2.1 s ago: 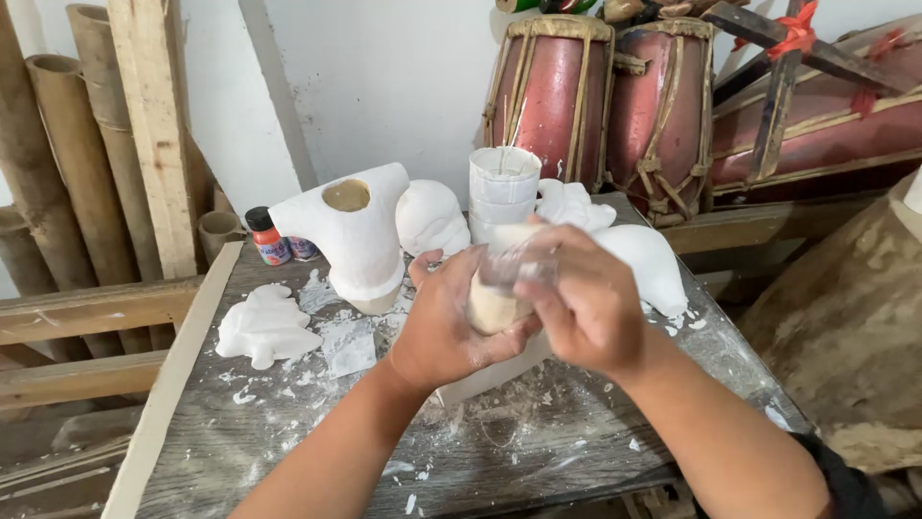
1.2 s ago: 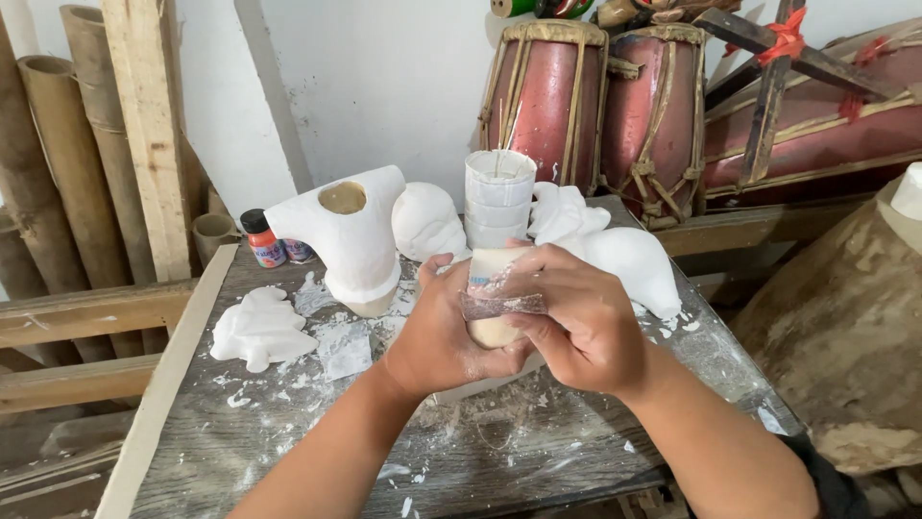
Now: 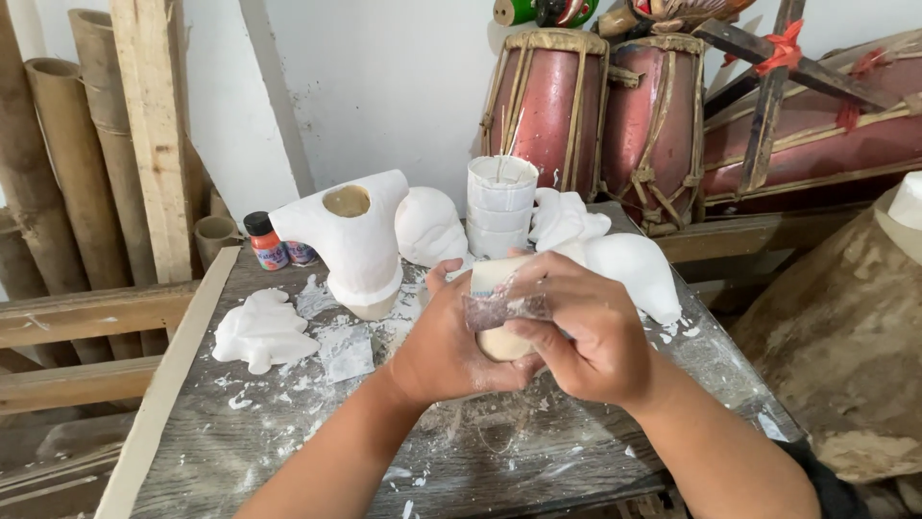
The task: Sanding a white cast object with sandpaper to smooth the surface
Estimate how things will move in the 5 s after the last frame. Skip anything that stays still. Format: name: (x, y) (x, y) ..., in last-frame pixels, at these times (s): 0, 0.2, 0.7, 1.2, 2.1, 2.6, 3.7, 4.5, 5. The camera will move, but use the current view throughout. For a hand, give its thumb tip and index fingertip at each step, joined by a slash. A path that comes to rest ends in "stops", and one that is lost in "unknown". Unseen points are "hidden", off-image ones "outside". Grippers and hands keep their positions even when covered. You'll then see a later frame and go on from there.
reddish-brown piece of sandpaper: (507, 308) (517, 274) (516, 273) (508, 306) (519, 277) (517, 276) (514, 283) (513, 276) (523, 252)
left hand: (546, 368)/(521, 304) (534, 358)/(512, 301) (538, 355)/(510, 299) (530, 366)/(521, 307) (534, 360)/(510, 300) (539, 356)/(520, 268) (532, 352)/(518, 274) (538, 356)/(522, 258) (533, 345)/(508, 279)
right hand: (504, 312)/(518, 351) (515, 285)/(527, 321) (517, 280)/(528, 307) (507, 326)/(507, 351) (520, 286)/(537, 303) (511, 290)/(520, 311) (516, 295)/(519, 323) (518, 286)/(523, 320) (519, 261)/(536, 298)

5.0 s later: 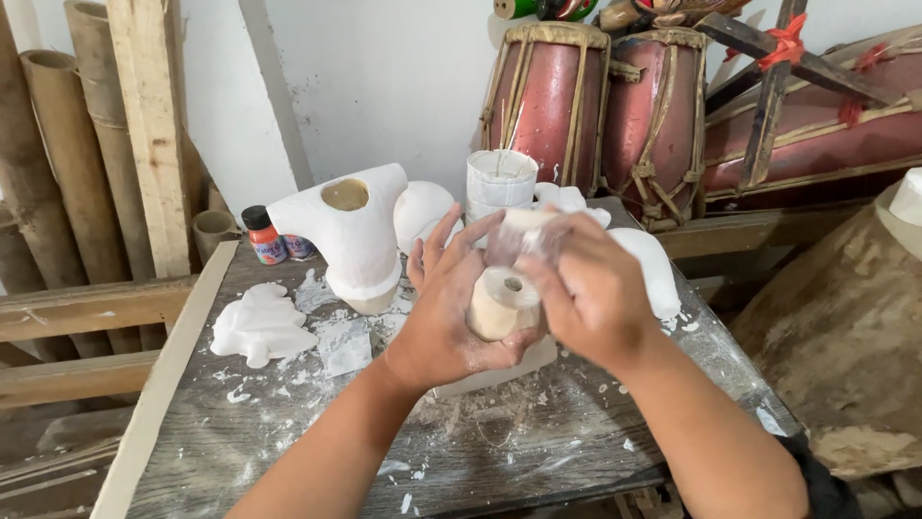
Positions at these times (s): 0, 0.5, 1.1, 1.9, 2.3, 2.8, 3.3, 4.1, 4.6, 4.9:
reddish-brown piece of sandpaper: (523, 247) (532, 264) (549, 261) (552, 210) (560, 204) (561, 221) (549, 210) (557, 224) (537, 238) (544, 247)
right hand: (519, 255)/(536, 292) (532, 274)/(545, 315) (543, 272)/(557, 309) (544, 217)/(559, 254) (547, 231)/(563, 275) (563, 229)/(584, 276) (542, 230)/(561, 277) (557, 236)/(556, 278) (533, 241)/(534, 271) (545, 255)/(543, 284)

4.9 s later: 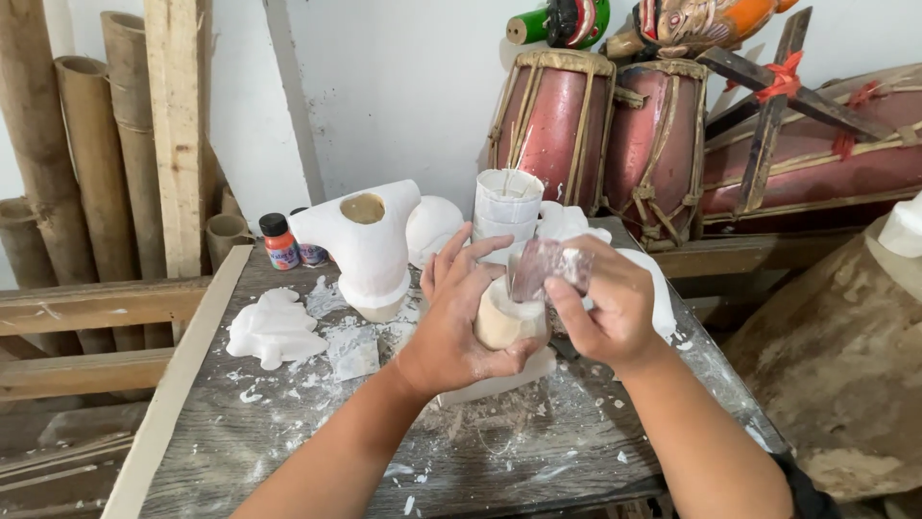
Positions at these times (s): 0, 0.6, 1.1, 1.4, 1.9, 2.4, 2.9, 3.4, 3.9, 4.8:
cream cast figure piece with a hole in its tapered end: (506, 327) (500, 329) (507, 324) (509, 328) (507, 332) (510, 329) (508, 326) (507, 327) (493, 333) (487, 332)
reddish-brown piece of sandpaper: (549, 268) (544, 281) (557, 246) (560, 240) (532, 267) (560, 245) (559, 252) (554, 260) (502, 305) (502, 306)
left hand: (534, 352)/(512, 288) (532, 353)/(509, 289) (531, 349)/(513, 284) (534, 359)/(518, 291) (534, 362)/(522, 287) (533, 362)/(526, 285) (535, 358)/(521, 289) (532, 356)/(516, 287) (525, 352)/(514, 282) (535, 359)/(516, 268)
right hand: (550, 276)/(547, 302) (539, 291)/(543, 320) (554, 256)/(551, 265) (555, 251)/(555, 257) (532, 273)/(533, 293) (552, 253)/(560, 277) (550, 258)/(566, 295) (548, 269)/(559, 297) (497, 329)/(483, 302) (492, 335)/(480, 287)

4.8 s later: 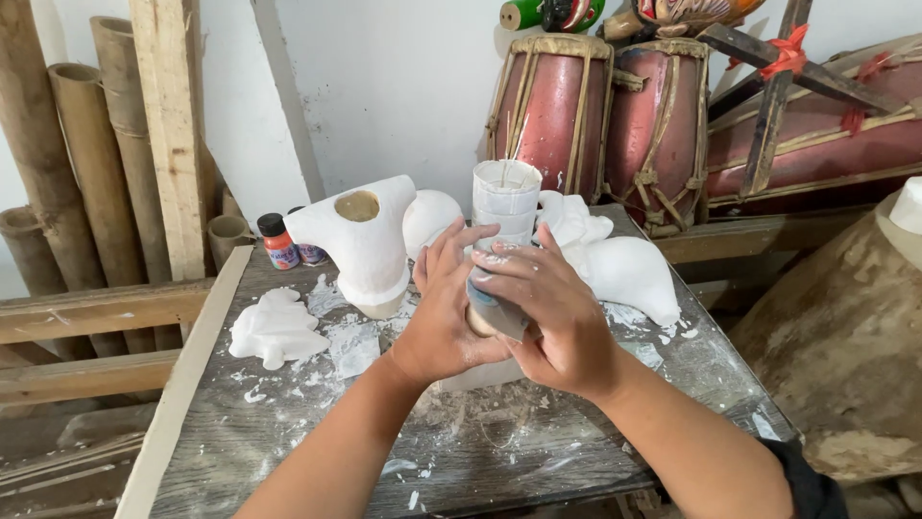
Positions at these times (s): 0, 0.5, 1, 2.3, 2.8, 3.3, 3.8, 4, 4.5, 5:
cream cast figure piece with a hole in its tapered end: (484, 326) (491, 318) (500, 323) (494, 323) (491, 329) (499, 323) (491, 332) (506, 321) (492, 334) (505, 326)
reddish-brown piece of sandpaper: (496, 300) (511, 266) (527, 262) (519, 295) (508, 309) (538, 285) (528, 329) (550, 286) (524, 338) (548, 277)
left hand: (533, 351)/(512, 260) (523, 335)/(503, 269) (529, 344)/(499, 287) (523, 344)/(507, 282) (527, 351)/(521, 278) (529, 348)/(513, 279) (525, 352)/(519, 275) (527, 350)/(517, 277) (526, 357)/(516, 283) (525, 356)/(510, 285)
right hand: (487, 330)/(473, 281) (513, 284)/(502, 293) (529, 267)/(521, 280) (518, 300)/(506, 300) (509, 317)/(486, 310) (517, 321)/(532, 295) (522, 340)/(517, 334) (558, 283)/(546, 291) (515, 332)/(494, 332) (554, 277)/(545, 276)

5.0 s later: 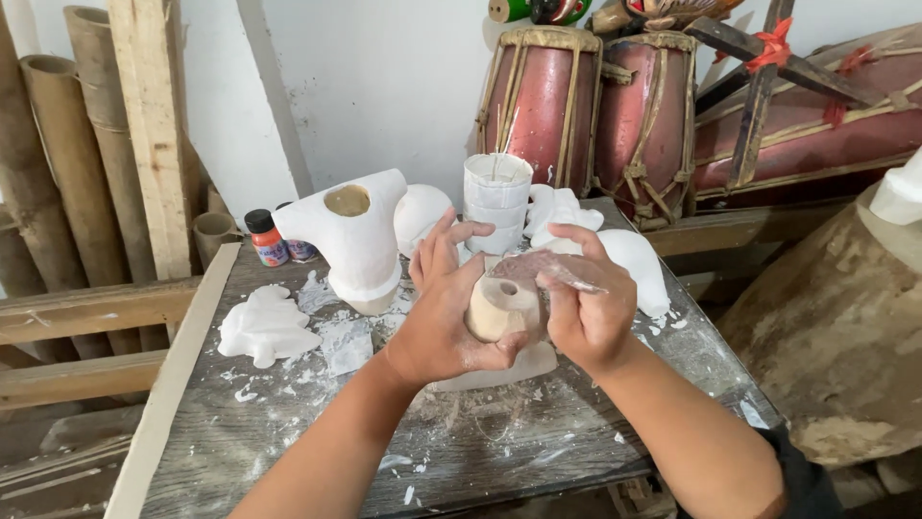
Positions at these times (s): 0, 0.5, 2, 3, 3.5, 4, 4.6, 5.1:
reddish-brown piece of sandpaper: (543, 271) (523, 333) (532, 292) (540, 283) (522, 327) (531, 281) (523, 314) (521, 299)
right hand: (549, 270)/(540, 270) (521, 328)/(497, 316) (534, 288)/(517, 290) (536, 284)/(520, 292) (512, 322)/(494, 324) (530, 288)/(517, 289) (523, 318)/(501, 309) (502, 330)/(509, 294)

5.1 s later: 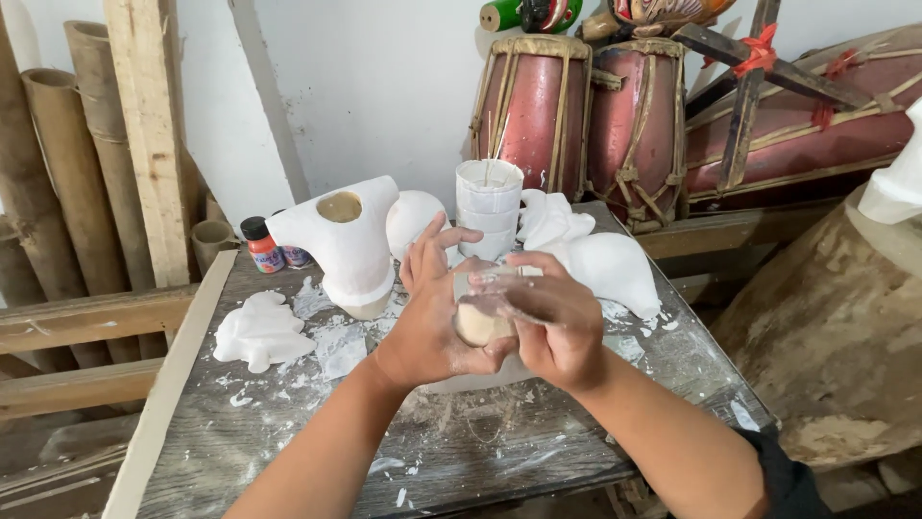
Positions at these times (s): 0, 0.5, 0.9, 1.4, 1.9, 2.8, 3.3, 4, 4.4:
reddish-brown piece of sandpaper: (503, 301) (518, 270) (515, 281) (506, 291) (587, 184) (531, 231) (501, 250) (530, 225) (521, 230)
right hand: (485, 331)/(491, 297) (520, 274)/(515, 272) (520, 278)/(508, 282) (509, 290)/(503, 295) (591, 203)/(594, 212) (565, 247)/(541, 217) (500, 276)/(509, 234) (533, 235)/(540, 221) (515, 242)/(546, 207)

